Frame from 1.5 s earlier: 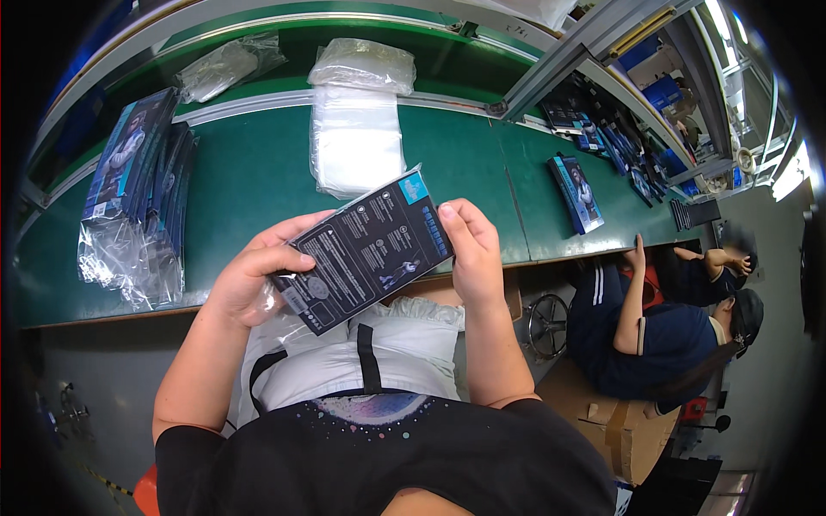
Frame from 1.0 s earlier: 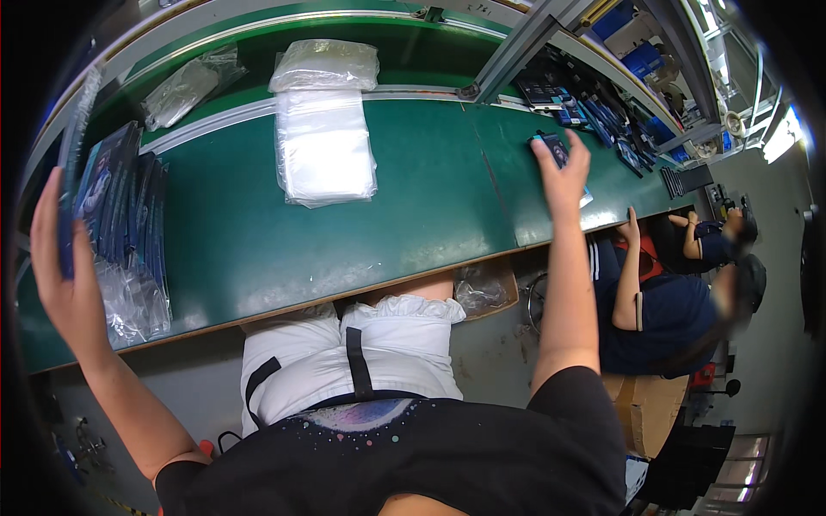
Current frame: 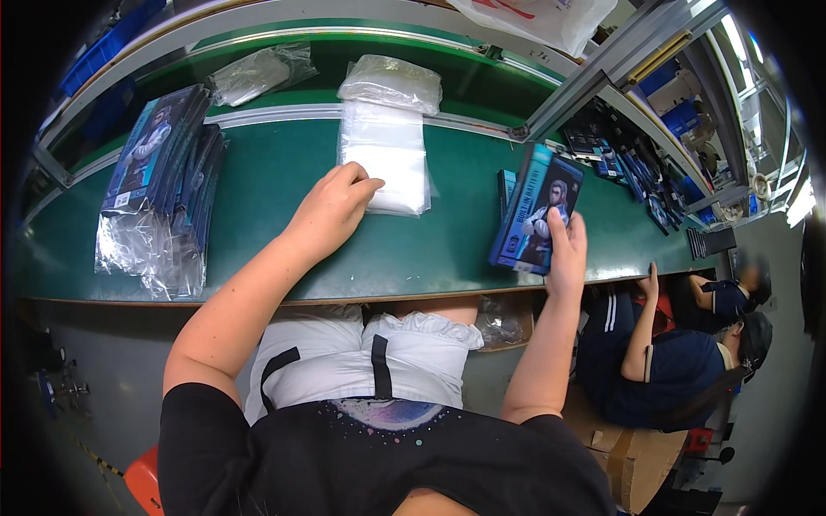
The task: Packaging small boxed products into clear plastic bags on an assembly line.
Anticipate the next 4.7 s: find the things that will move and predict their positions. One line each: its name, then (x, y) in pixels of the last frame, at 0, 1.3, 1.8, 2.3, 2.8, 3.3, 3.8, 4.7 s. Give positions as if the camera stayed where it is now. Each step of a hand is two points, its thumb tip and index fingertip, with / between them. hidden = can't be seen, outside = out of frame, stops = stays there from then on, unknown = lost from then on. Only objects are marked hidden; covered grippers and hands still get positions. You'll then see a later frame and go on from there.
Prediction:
blue battery box: (539, 210) (404, 254) (406, 246) (375, 196) (427, 241) (145, 144) (139, 144) hidden
blue battery box: (507, 197) (507, 197) (507, 197) (507, 197) (507, 197) (507, 197) (500, 211) (405, 274)
clear plastic bag: (385, 165) (379, 154) (396, 181) (368, 175) (432, 240) (142, 157) (134, 162) hidden
left hand: (364, 195)/(377, 186) (344, 191)/(348, 184) (364, 213)/(366, 191) (376, 212)/(393, 213) (379, 253)/(411, 243) (138, 169)/(128, 137) (346, 214)/(358, 198) (371, 191)/(374, 184)
right hand: (546, 213)/(545, 206) (416, 228)/(415, 197) (427, 231)/(434, 231) (394, 266)/(437, 177) (369, 332)/(341, 304) (427, 251)/(423, 233) (475, 221)/(521, 198) (431, 238)/(405, 211)

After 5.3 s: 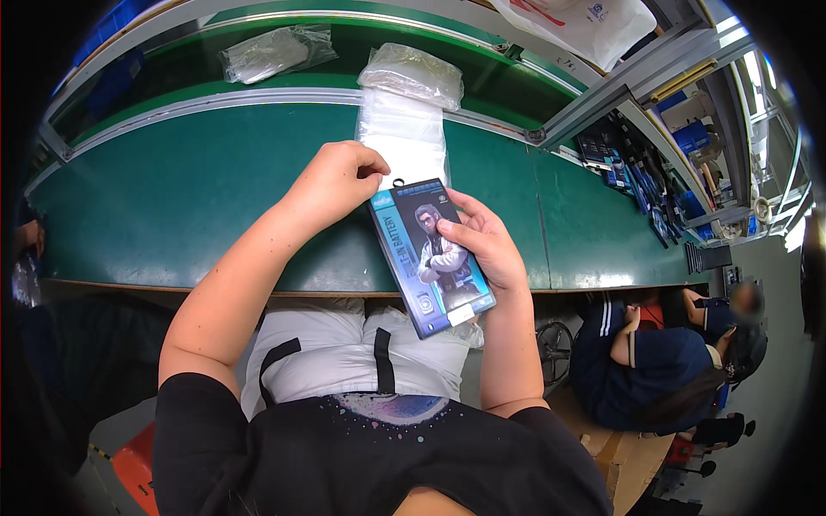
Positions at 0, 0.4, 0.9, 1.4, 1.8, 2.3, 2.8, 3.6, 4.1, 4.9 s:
blue battery box: (432, 255) (419, 267) (428, 246) (423, 242) (369, 224) (575, 314) (426, 246) (82, 232) (82, 232) (65, 222)
clear plastic bag: (405, 148) (407, 149) (404, 143) (421, 175) (365, 192) (586, 318) (414, 256) (84, 248) (84, 248) (72, 216)
left hand: (375, 177)/(382, 170) (376, 168)/(381, 160) (370, 173)/(380, 167) (378, 188)/(381, 169) (334, 150)/(358, 152) (429, 281)/(457, 277) (356, 284)/(386, 242) (164, 215)/(125, 168) unknown
right hand: (441, 224)/(441, 192) (433, 236)/(429, 198) (443, 217)/(439, 185) (444, 221)/(453, 217) (390, 309)/(412, 217) (566, 308)/(578, 296) (497, 253)/(506, 236) (516, 240)/(517, 238) (508, 229)/(531, 217) (513, 229)/(531, 219)

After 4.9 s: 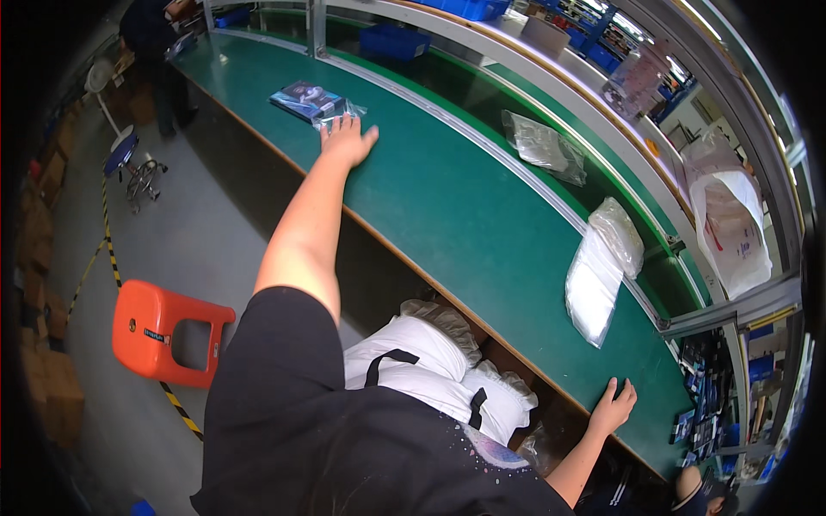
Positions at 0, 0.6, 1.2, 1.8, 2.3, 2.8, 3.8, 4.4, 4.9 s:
blue battery box: (307, 102) (412, 167) (407, 159) (404, 168) stops
blue battery box: hidden (685, 426) (685, 426) (685, 426) (687, 424) (674, 409) (654, 397) (711, 380) hidden
clear plastic bag: (318, 106) (405, 168) (399, 159) (387, 175) stops
left hand: (378, 128)/(354, 107) (392, 182)/(371, 174) (402, 175)/(398, 142) (525, 266)/(543, 235) (560, 309)/(575, 281) (569, 309)/(584, 286) (570, 325)/(585, 312) (546, 275)/(555, 244) (556, 264)/(554, 233)
right hand: (615, 381)/(629, 381) (611, 370)/(625, 371) (606, 370)/(621, 372) (613, 375)/(620, 378) (669, 418)/(682, 428) (660, 405)/(670, 427) (628, 412)/(649, 426) (698, 380)/(702, 409) (656, 361)/(662, 374)

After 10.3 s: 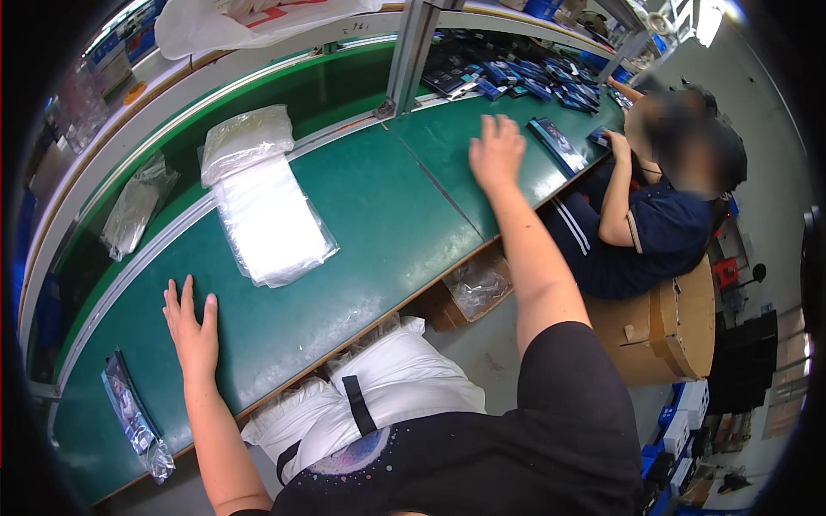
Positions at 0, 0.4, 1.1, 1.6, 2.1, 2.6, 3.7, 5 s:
blue battery box: (558, 146) (548, 141) (430, 195) (345, 332) (334, 311) (303, 300) (308, 317) (113, 373)
clear plastic bag: (274, 222) (274, 222) (271, 227) (269, 222) (260, 222) (283, 243) (308, 325) (121, 385)
left hand: (208, 298)/(187, 279) (205, 302)/(184, 281) (273, 279)/(279, 261) (269, 270)/(270, 262) (268, 281)/(272, 270) (263, 283)/(257, 266) (284, 362)/(292, 308) (132, 387)/(95, 379)
right hand: (478, 140)/(488, 118) (534, 152)/(552, 152) (426, 207)/(442, 158) (354, 286)/(325, 269) (337, 271)/(322, 246) (325, 253)/(347, 262) (334, 311)/(331, 285) (526, 162)/(541, 157)

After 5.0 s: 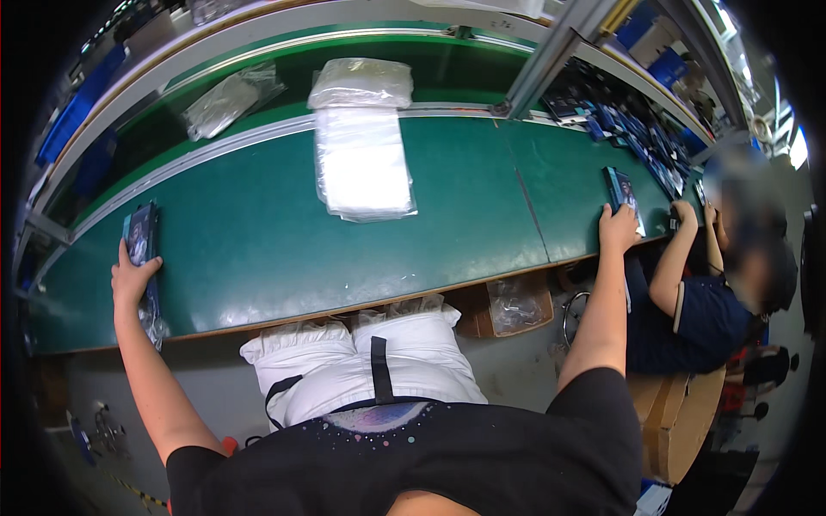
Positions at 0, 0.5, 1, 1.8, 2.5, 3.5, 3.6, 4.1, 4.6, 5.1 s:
blue battery box: (141, 241) (143, 260) (143, 260) (143, 260) (143, 260) (143, 260) (143, 260) hidden hidden hidden
blue battery box: (625, 200) (514, 206) (514, 245) (398, 260) (380, 277) (423, 248) (390, 224) (133, 261) (134, 251) (138, 264)
blue battery box: hidden hidden hidden hidden hidden (653, 220) (653, 220) (633, 202) (537, 187) (472, 194)
clear plastic bag: (143, 255) (145, 283) (145, 283) (145, 283) (145, 283) (145, 283) (145, 283) hidden hidden hidden
clear plastic bag: (364, 164) (364, 164) (357, 165) (356, 163) (361, 213) (424, 262) (382, 239) (134, 275) (139, 274) (140, 285)
left hand: (153, 261)/(119, 240) (239, 232)/(217, 194) (353, 211)/(363, 200) (334, 208)/(341, 197) (332, 217)/(337, 210) (349, 253)/(387, 253) (324, 253)/(348, 248) (140, 276)/(124, 258) (150, 257)/(113, 234) (211, 217)/(181, 179)
right hand: (606, 206)/(621, 207) (506, 222)/(533, 182) (538, 204)/(470, 206) (406, 232)/(405, 198) (396, 250)/(408, 218) (355, 343)/(322, 310) (346, 330)/(320, 286) (611, 183)/(636, 176) (523, 211)/(534, 191) (472, 227)/(504, 166)

